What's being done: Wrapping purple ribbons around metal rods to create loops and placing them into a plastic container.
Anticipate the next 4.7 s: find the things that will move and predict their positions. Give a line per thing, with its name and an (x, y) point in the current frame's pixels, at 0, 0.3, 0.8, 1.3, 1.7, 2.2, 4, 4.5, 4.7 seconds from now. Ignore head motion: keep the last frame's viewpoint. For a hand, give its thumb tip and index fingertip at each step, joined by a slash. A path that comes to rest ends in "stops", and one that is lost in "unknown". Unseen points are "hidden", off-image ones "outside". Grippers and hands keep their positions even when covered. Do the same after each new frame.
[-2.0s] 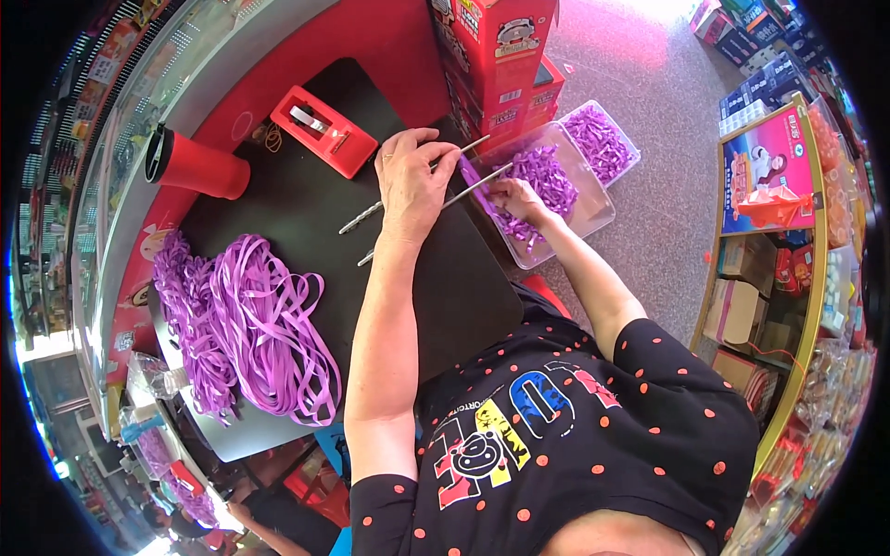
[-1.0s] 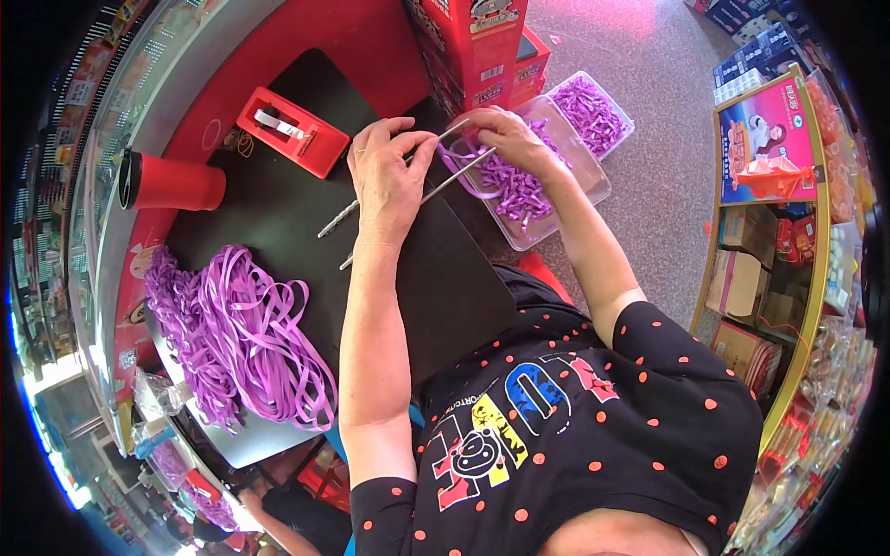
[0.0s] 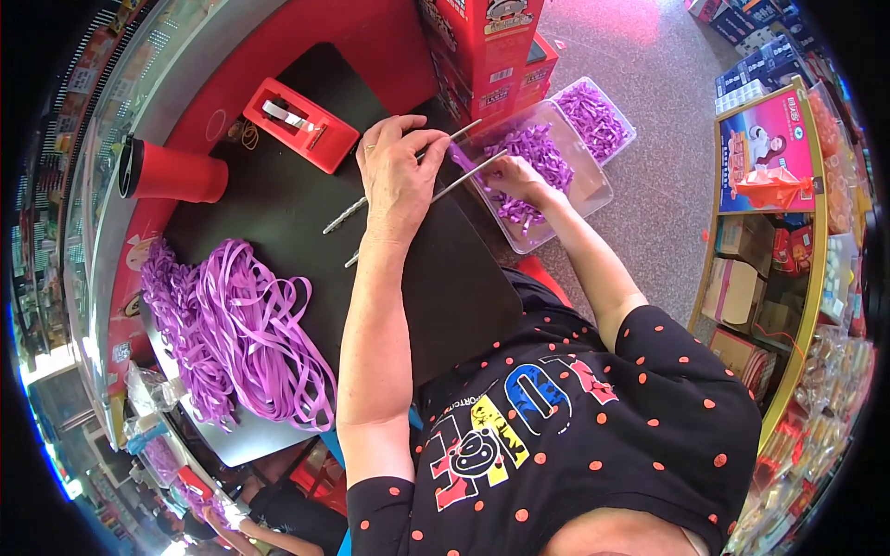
purple ribbon loop: (466, 165) (475, 172) (480, 178) (468, 158) (466, 170) (470, 161) (475, 169) stops
right hand: (486, 183)/(481, 172) (499, 206)/(496, 195) (507, 218)/(501, 212) (498, 117)/(486, 110) (462, 149)/(451, 142) (492, 181)/(485, 173) (501, 194)/(503, 188) stops

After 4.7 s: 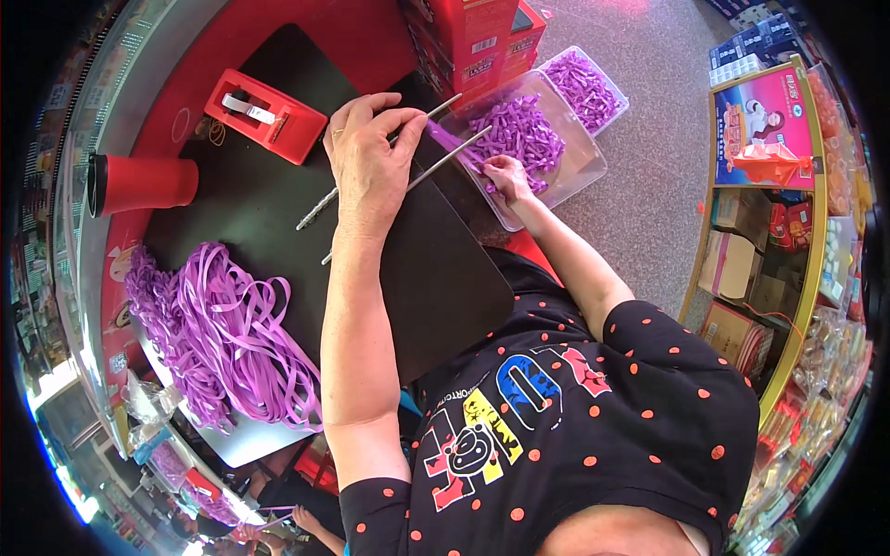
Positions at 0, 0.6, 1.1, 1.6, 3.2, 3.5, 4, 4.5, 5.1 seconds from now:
purple ribbon loop: (458, 149) (458, 161) (480, 189) (503, 203) (459, 119) (461, 138) (486, 181) (485, 185) (448, 129)
left hand: (421, 121)/(415, 115) (423, 120)/(417, 114) (417, 113)/(411, 107) (424, 101)/(421, 97) (441, 114)/(451, 93) (419, 128)/(429, 105) stops
right hand: (483, 166)/(484, 164) (490, 203)/(487, 199) (533, 262)/(530, 254) (565, 306)/(562, 286) (442, 77)/(426, 76) (517, 192)/(500, 176) (578, 246)/(552, 211) (549, 272)/(542, 229) (499, 43)/(432, 24)

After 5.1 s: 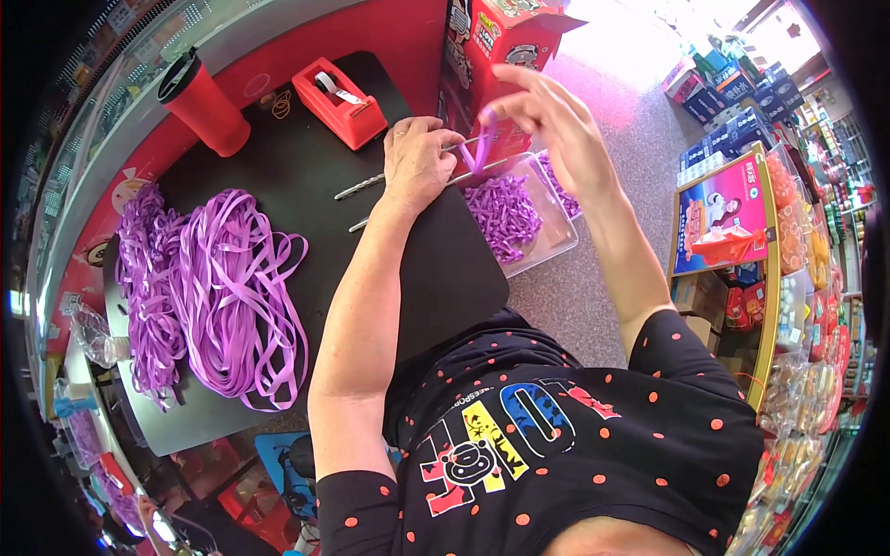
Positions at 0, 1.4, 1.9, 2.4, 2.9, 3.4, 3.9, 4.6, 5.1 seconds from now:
piece of clear tape: hidden hidden hidden hidden hidden (357, 91) (354, 84) (371, 103) (396, 124)
left hand: (446, 156)/(458, 141) (475, 193)/(486, 177) (448, 162)/(481, 157) (445, 167)/(493, 160) (449, 168)/(485, 164) (453, 166)/(487, 163) unknown
right hand: (538, 86)/(499, 71) (489, 168)/(485, 159) (496, 144)/(485, 150) (498, 147)/(489, 151) (464, 104)/(459, 96) (359, 79)/(368, 87) (356, 80)/(365, 85) (379, 105)/(384, 110) (398, 117)/(408, 119)

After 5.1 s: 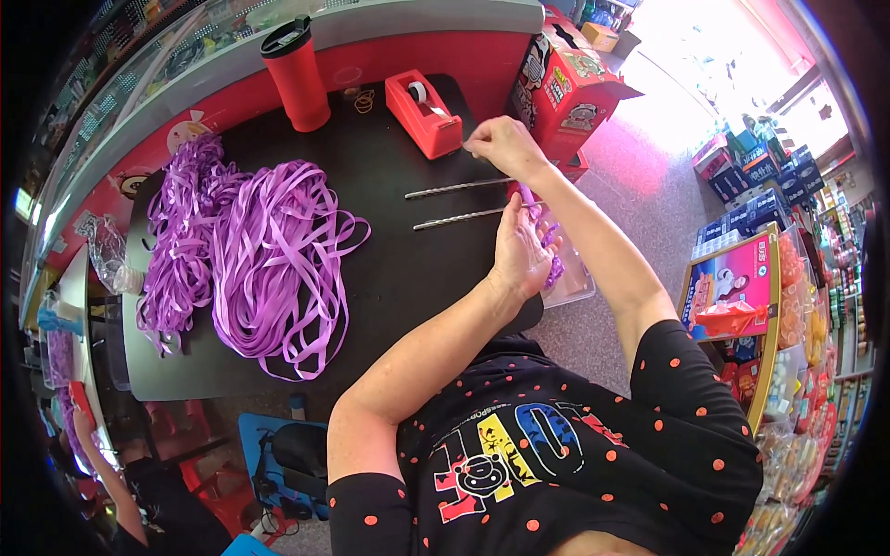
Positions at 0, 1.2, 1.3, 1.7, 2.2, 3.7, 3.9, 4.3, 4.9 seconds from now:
left hand: (514, 193)/(542, 195) (548, 219)/(540, 205) (548, 220)/(540, 206) (552, 221)/(538, 200) (555, 225)/(539, 201) (554, 235)/(533, 203) (554, 237)/(534, 202) stops
right hand: (469, 140)/(476, 144) (566, 219)/(557, 215) (563, 227)/(554, 222) (561, 196)/(557, 196) (525, 188)/(528, 192) (525, 197)/(511, 197) (526, 192)/(518, 197) (530, 189)/(525, 195) (539, 188)/(531, 197)

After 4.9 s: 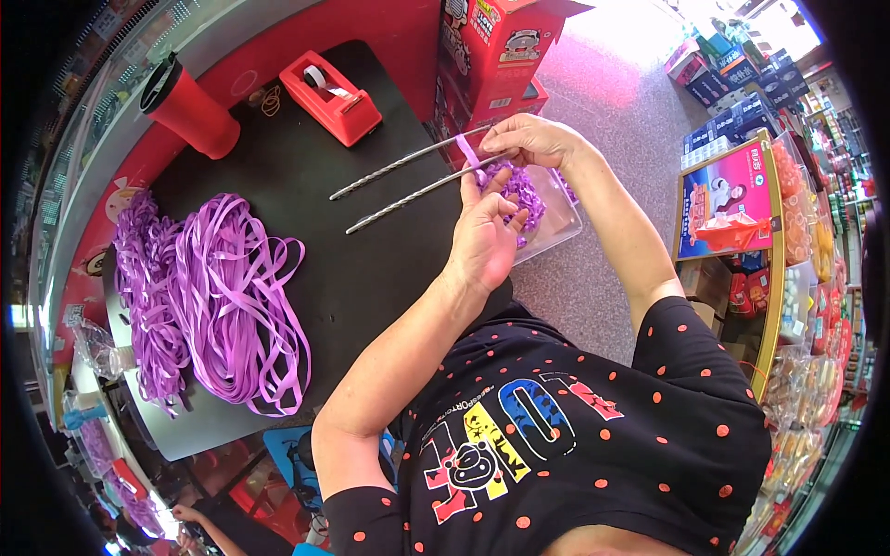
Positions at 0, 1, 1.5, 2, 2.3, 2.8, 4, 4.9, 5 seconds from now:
purple ribbon loop: hidden hidden hidden hidden hidden hidden hidden (349, 257) (351, 281)
left hand: (510, 207)/(479, 155) (510, 206)/(483, 162) (509, 203)/(483, 160) (508, 205)/(486, 160) (505, 204)/(485, 160) (504, 199)/(486, 161) (223, 258)/(221, 247) (368, 75)/(385, 26) (397, 75)/(409, 32)
right hand: (487, 141)/(481, 152) (478, 136)/(474, 131) (479, 155)/(470, 155) (514, 154)/(486, 147) (497, 154)/(481, 148) (461, 120)/(459, 112) (534, 211)/(528, 213) (516, 182)/(443, 132) (522, 177)/(441, 137)

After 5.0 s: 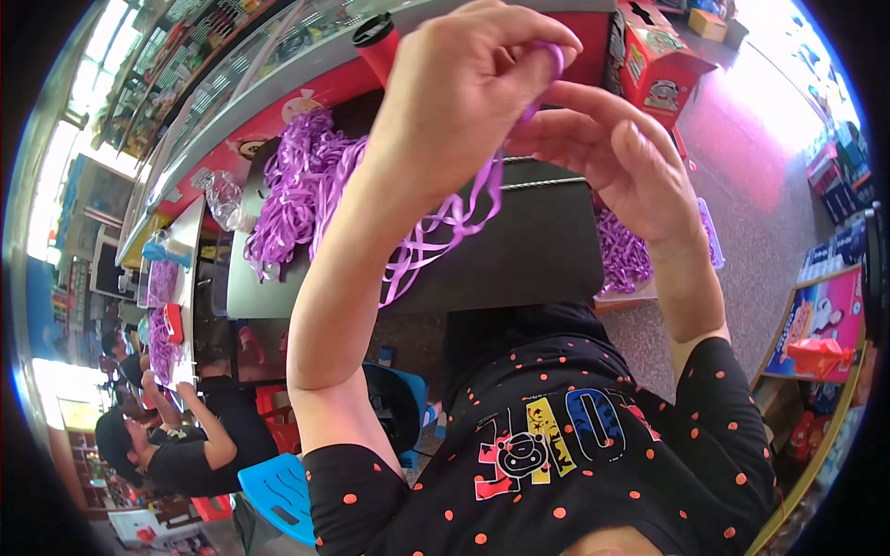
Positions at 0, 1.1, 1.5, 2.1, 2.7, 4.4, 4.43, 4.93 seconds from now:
purple ribbon loop: (495, 160) (521, 170) (678, 168) (695, 168) (657, 161) (599, 173) (600, 173) (596, 179)
purple ribbon loop: (424, 246) (420, 234) (425, 221) stops
left hand: (549, 56)/(559, 40) (354, 209)/(360, 201) (491, 110)/(508, 75) (663, 158)/(673, 182) (649, 144)/(655, 155) (593, 154)/(590, 151) stops
right hand: (611, 133)/(569, 101) (575, 78)/(561, 79) (675, 97)/(666, 100) (721, 149)/(714, 146) (652, 175)/(650, 168) (599, 167)/(591, 173) (600, 167)/(592, 173) (597, 167)/(594, 156)

